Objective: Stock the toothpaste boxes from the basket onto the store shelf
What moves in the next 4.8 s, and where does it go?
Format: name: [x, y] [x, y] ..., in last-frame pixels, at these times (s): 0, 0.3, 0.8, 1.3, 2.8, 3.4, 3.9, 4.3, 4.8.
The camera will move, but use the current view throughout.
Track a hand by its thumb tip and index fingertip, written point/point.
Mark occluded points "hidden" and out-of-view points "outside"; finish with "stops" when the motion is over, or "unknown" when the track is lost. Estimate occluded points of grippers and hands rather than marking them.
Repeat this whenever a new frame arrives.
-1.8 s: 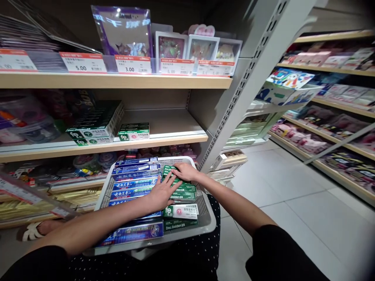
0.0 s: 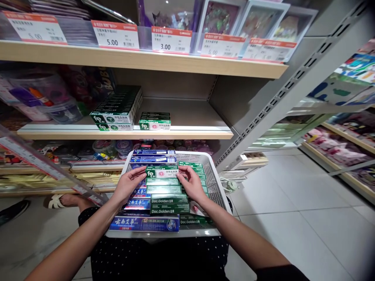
green and white toothpaste box with pink emblem: [162, 173] [161, 172] [157, 134] [155, 127] [156, 124] stops
green and white toothpaste box with pink emblem: [163, 183] [163, 183] [163, 183] [163, 183] [162, 182] [162, 179] [161, 176] [160, 171] [157, 131]
left hand: [147, 174]/[146, 167] [146, 175]/[145, 167] [142, 134]/[139, 129] [143, 127]/[142, 122] [146, 185]/[152, 180] [147, 179]/[152, 172] [147, 177]/[147, 171] [146, 171]/[145, 164] [144, 131]/[143, 124]
right hand: [178, 174]/[178, 169] [177, 175]/[178, 170] [170, 136]/[174, 132] [168, 130]/[169, 124] [179, 183]/[174, 177] [175, 176]/[174, 170] [174, 176]/[176, 170] [174, 171]/[177, 165] [170, 131]/[173, 125]

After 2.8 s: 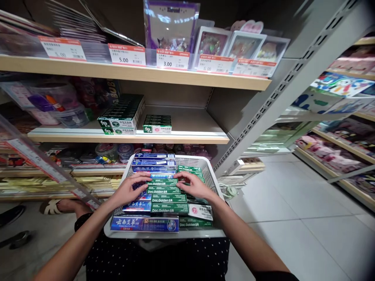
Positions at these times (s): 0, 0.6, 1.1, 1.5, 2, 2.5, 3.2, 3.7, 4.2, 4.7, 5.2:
green and white toothpaste box with pink emblem: [162, 183] [162, 180] [161, 178] [160, 173] [158, 135] [158, 130] stops
left hand: [147, 185]/[153, 181] [148, 180]/[153, 174] [148, 179]/[148, 173] [148, 172]/[147, 166] [146, 134]/[145, 128] [146, 130]/[146, 124] [149, 128]/[147, 120] [150, 184]/[157, 179] [149, 191]/[155, 185] [151, 186]/[153, 179] [151, 185]/[151, 175]
right hand: [179, 184]/[173, 178] [175, 178]/[174, 172] [174, 177]/[176, 172] [174, 172]/[176, 168] [170, 135]/[173, 130] [170, 132]/[171, 126] [170, 129]/[171, 123] [179, 181]/[174, 176] [178, 191]/[173, 184] [177, 183]/[177, 179] [177, 182]/[178, 179]

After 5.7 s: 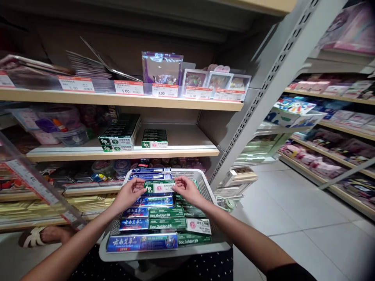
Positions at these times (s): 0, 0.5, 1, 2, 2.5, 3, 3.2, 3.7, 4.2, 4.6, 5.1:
green and white toothpaste box with pink emblem: [159, 187] [155, 150] [156, 145] [155, 144] [155, 144] [155, 144] [155, 144] [155, 144] [155, 144] hidden hidden
green and white toothpaste box with pink emblem: [166, 212] [166, 212] [166, 212] [166, 212] [163, 205] [158, 193] [158, 193] [157, 192] [157, 165] [154, 148] [155, 145]
green and white toothpaste box with pink emblem: [167, 224] [167, 224] [167, 224] [167, 224] [162, 215] hidden hidden hidden [159, 190] stops
left hand: [147, 189]/[145, 183] [143, 149]/[143, 144] [144, 146]/[144, 140] [151, 188]/[156, 180] [152, 212]/[157, 202] [148, 197]/[145, 193] [147, 197]/[145, 193] [147, 195]/[145, 191] [146, 166]/[142, 162] [144, 149]/[143, 146] [144, 145]/[144, 140]
right hand: [172, 187]/[175, 181] [166, 149]/[168, 147] [166, 145]/[168, 143] [177, 193]/[173, 183] [176, 209]/[171, 198] [171, 190]/[173, 190] [170, 190]/[171, 188] [171, 190]/[170, 186] [169, 164]/[172, 158] [166, 149]/[169, 147] [166, 146]/[168, 143]

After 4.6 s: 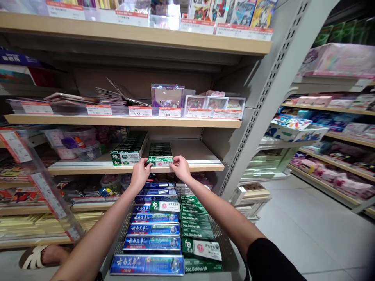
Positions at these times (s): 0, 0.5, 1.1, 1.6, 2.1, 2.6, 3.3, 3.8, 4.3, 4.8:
green and white toothpaste box with pink emblem: [165, 207] [165, 207] [165, 207] [165, 207] [163, 206] [162, 210] [162, 212] [162, 171] [161, 163] [161, 159]
left hand: [150, 163]/[150, 160] [151, 159]/[150, 155] [153, 162]/[150, 152] [149, 200]/[149, 196] [151, 212]/[150, 204] [151, 213]/[148, 208] [151, 214]/[149, 208] [150, 172]/[147, 169] [150, 163]/[149, 159] [151, 158]/[151, 155]
right hand: [171, 164]/[174, 161] [171, 160]/[173, 157] [169, 162]/[172, 157] [180, 198]/[181, 192] [175, 207]/[177, 207] [175, 210]/[178, 208] [174, 212]/[177, 205] [172, 172]/[175, 167] [171, 164]/[172, 159] [171, 159]/[171, 155]

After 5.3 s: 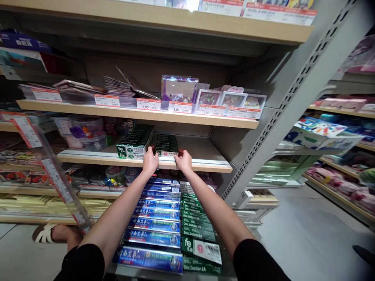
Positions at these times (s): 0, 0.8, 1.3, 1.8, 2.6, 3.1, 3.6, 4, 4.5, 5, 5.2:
green and white toothpaste box with pink emblem: [202, 249] [194, 247] [182, 220] [174, 217] [172, 197] [166, 159] [167, 154] stops
bunch of green toothpaste boxes: hidden hidden hidden hidden hidden hidden hidden hidden [196, 213] [198, 222] [198, 221]
left hand: [157, 153]/[155, 147] [171, 228]/[175, 224] [176, 218]/[175, 214] [165, 214]/[160, 207] [160, 195]/[155, 190] [158, 158]/[155, 155] [158, 153]/[157, 149] [157, 152]/[157, 148] [171, 179]/[176, 174] [190, 243]/[202, 220] [192, 240]/[200, 219]
right hand: [175, 155]/[177, 150] [195, 259]/[189, 241] [181, 225]/[181, 216] [179, 221]/[180, 215] [182, 199]/[187, 193] [177, 159]/[179, 155] [177, 157]/[177, 151] [177, 155]/[178, 151] [191, 172]/[188, 170] [191, 199]/[195, 198] [189, 199]/[194, 197]

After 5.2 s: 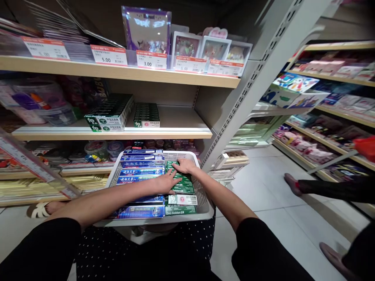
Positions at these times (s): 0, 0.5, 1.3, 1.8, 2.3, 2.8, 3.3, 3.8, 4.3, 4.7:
green and white toothpaste box with pink emblem: hidden [182, 156] [139, 156] [145, 136] [147, 126] [146, 125] stops
green and white toothpaste box with pink emblem: hidden [183, 162] [149, 165] stops
bunch of green toothpaste boxes: [180, 180] [187, 179] [149, 184] stops
left hand: [174, 195]/[182, 179] [174, 190]/[185, 178] [129, 161]/[129, 151] [134, 135]/[131, 132] [135, 126]/[134, 122] [134, 124]/[134, 120] [135, 124]/[133, 117] [130, 153]/[133, 148] [133, 170]/[135, 161] [131, 169]/[135, 161]
right hand: [173, 164]/[178, 163] [176, 154]/[182, 155] [153, 161]/[153, 151] [156, 137]/[157, 132] [158, 127]/[159, 123] [156, 125]/[159, 124] [155, 125]/[159, 123] [165, 151]/[165, 147] [161, 168]/[161, 163] [163, 166]/[161, 157]

